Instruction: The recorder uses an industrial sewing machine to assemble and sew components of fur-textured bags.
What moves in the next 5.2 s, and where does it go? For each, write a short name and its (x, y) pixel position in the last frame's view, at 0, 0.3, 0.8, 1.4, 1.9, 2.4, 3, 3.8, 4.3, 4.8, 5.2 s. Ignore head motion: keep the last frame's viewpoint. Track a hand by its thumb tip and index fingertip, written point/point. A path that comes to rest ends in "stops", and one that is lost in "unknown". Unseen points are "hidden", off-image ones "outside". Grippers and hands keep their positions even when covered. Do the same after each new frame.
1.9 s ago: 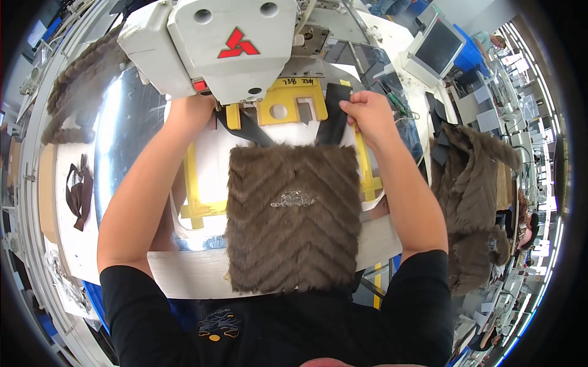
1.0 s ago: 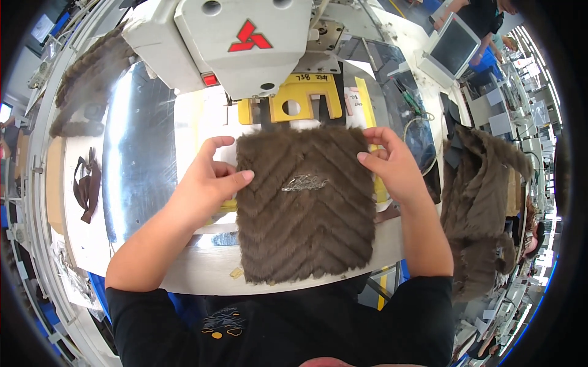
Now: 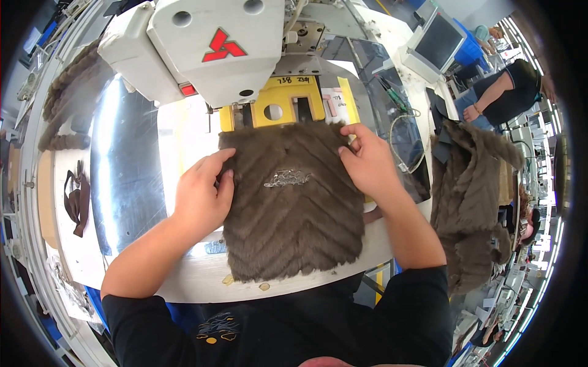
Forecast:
brown fur panel with silver logo: (292, 201) (286, 197) (282, 184) (277, 192) (271, 203) (255, 193) (253, 188) (249, 189) (247, 187) (256, 182) (252, 183)
left hand: (229, 174)/(231, 153) (219, 170)/(219, 147) (212, 145)/(211, 123) (211, 141)/(209, 119) (201, 144)/(201, 126) (192, 140)/(195, 116) (189, 136)/(191, 115) (189, 135)/(191, 114) (188, 135)/(190, 113) (194, 129)/(198, 110) (189, 128)/(194, 110)
right hand: (343, 150)/(346, 135) (336, 150)/(338, 133) (332, 127)/(330, 115) (330, 127)/(329, 107) (328, 132)/(324, 113) (315, 138)/(317, 122) (309, 134)/(309, 129) (311, 134)/(311, 129) (310, 130)/(311, 126) stops

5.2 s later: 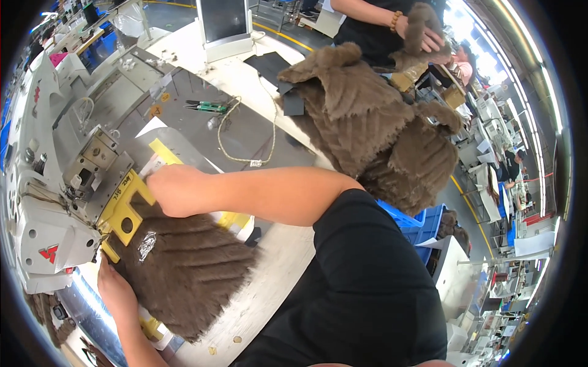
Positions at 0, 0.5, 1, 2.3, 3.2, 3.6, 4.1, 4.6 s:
brown fur panel with silver logo: (182, 264) (174, 264) (165, 260) (174, 258) (177, 264) (193, 268) (196, 242) (201, 242)
left hand: (108, 268)/(101, 252) (106, 267)/(100, 253) (103, 261)/(97, 250) (106, 258)/(100, 249) (110, 268)/(102, 258) (119, 272)/(109, 257) (122, 262)/(116, 255) (79, 335)/(72, 326)
right hand: (168, 202)/(168, 196) (166, 204)/(166, 199) (158, 202)/(158, 197) (162, 198)/(161, 190) (162, 202)/(153, 179) (174, 204)/(163, 174) (179, 174)/(163, 158) (179, 178)/(166, 162)

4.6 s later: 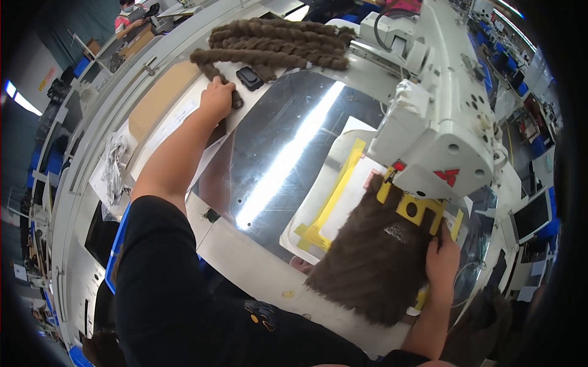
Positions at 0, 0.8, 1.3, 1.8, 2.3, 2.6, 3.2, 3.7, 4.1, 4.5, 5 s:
brown fur panel with silver logo: (375, 257) (377, 280) stops
brown fur handle strap: (216, 78) (406, 218) (462, 271) (434, 270) (435, 294) (435, 294) (435, 295) (437, 296) (405, 318) (389, 318) (388, 299)
left hand: (226, 95)/(235, 88) (340, 88)/(367, 75) (375, 227)/(382, 182) (352, 183)/(351, 161) (369, 217)/(370, 195) (367, 217)/(366, 202) (368, 214)/(366, 204) (378, 211)/(372, 205) (387, 198)/(383, 202) (387, 215)/(396, 203) (392, 239)/(398, 231)
right hand: (438, 241)/(446, 223) (408, 292)/(444, 239) (409, 267)/(414, 259) (394, 261)/(403, 247) (374, 245)/(386, 242) (377, 248)/(387, 248) (375, 247)/(387, 248) (373, 241)/(390, 236) (379, 227)/(386, 238) (377, 230)/(388, 232) (398, 247)/(409, 234)

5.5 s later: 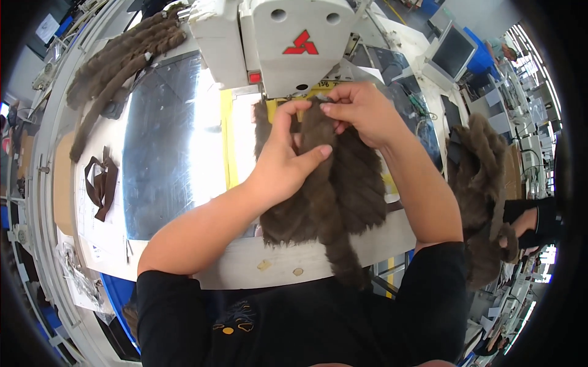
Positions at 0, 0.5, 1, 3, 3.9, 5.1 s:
brown fur handle strap: (323, 197) (312, 196) (312, 185) (309, 182) (309, 184) (324, 182)
left hand: (327, 149)/(315, 119) (267, 160)/(293, 129) (278, 139)/(292, 120) (274, 139)/(279, 129) (276, 139)/(288, 120) (290, 152)/(298, 128)
right hand: (320, 107)/(322, 111) (290, 112)/(295, 109) (292, 109)/(302, 101) (310, 125)/(296, 122) (311, 122)/(302, 120) (319, 108)/(308, 109)

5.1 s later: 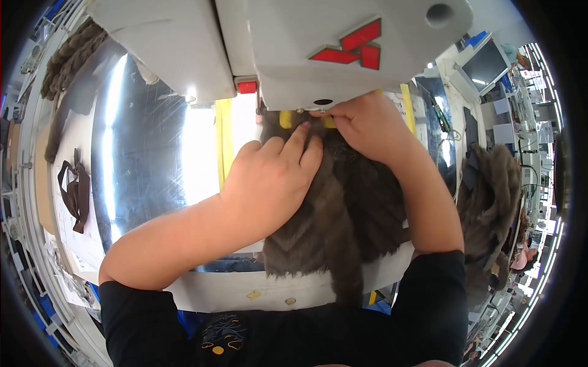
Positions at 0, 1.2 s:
brown fur handle strap: (333, 211) (303, 208)
left hand: (294, 170)/(307, 140) (254, 166)/(282, 113)
right hand: (336, 114)/(321, 113) (324, 108)/(305, 102)

